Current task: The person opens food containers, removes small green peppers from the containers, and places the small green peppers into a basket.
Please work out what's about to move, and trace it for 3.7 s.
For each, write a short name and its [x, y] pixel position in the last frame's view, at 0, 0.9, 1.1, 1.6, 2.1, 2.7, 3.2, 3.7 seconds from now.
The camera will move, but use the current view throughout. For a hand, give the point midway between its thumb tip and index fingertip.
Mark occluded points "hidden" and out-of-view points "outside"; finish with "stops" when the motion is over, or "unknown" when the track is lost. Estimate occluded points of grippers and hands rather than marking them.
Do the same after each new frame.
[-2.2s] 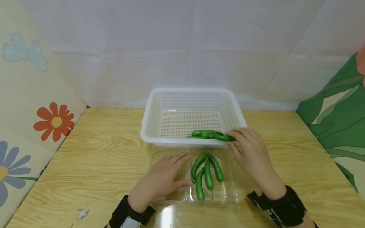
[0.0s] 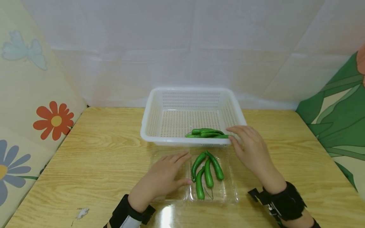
right hand: [236, 134] [223, 150] [222, 153] [217, 167] [217, 172] [215, 173] [214, 174] [215, 176]

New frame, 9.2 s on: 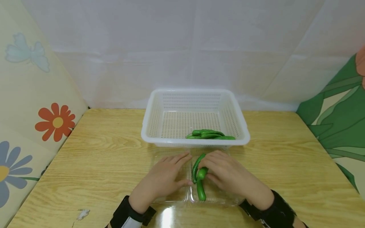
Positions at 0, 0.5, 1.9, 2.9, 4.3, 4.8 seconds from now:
small green pepper: [205, 170] [204, 169] [204, 163] [209, 158] [224, 142] [228, 137]
right hand: [209, 173] [207, 169] [210, 162] [213, 155] [229, 141] [233, 138]

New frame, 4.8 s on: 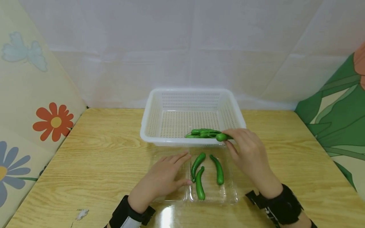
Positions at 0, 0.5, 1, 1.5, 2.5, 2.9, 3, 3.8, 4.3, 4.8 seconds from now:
small green pepper: [227, 136] [231, 134] [232, 132] [233, 132] [229, 132] [229, 132] [229, 135] [232, 135] stops
right hand: [232, 137] [237, 134] [239, 133] [239, 132] [236, 132] [237, 132] [237, 133] [237, 133] [231, 136] [227, 141]

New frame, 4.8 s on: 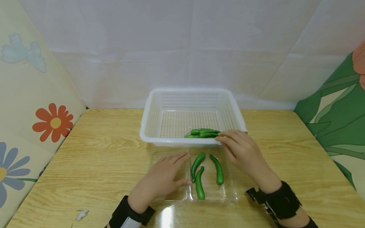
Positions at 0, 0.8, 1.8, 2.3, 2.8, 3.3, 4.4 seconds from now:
right hand: [226, 141] [224, 148] [219, 163] [219, 171] [221, 183] [224, 188] [226, 188]

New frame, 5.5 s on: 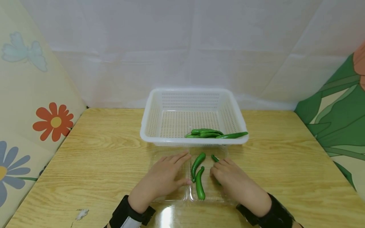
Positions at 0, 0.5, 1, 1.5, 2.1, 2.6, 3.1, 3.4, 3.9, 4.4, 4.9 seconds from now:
small green pepper: [219, 167] [219, 167] [219, 167] [219, 167] [217, 168] [215, 170] [213, 170] [210, 168] [207, 169] [204, 166] [208, 157]
right hand: [226, 182] [225, 181] [224, 181] [224, 184] [218, 184] [218, 184] [216, 180] [212, 179] [207, 175] [201, 171] [204, 162]

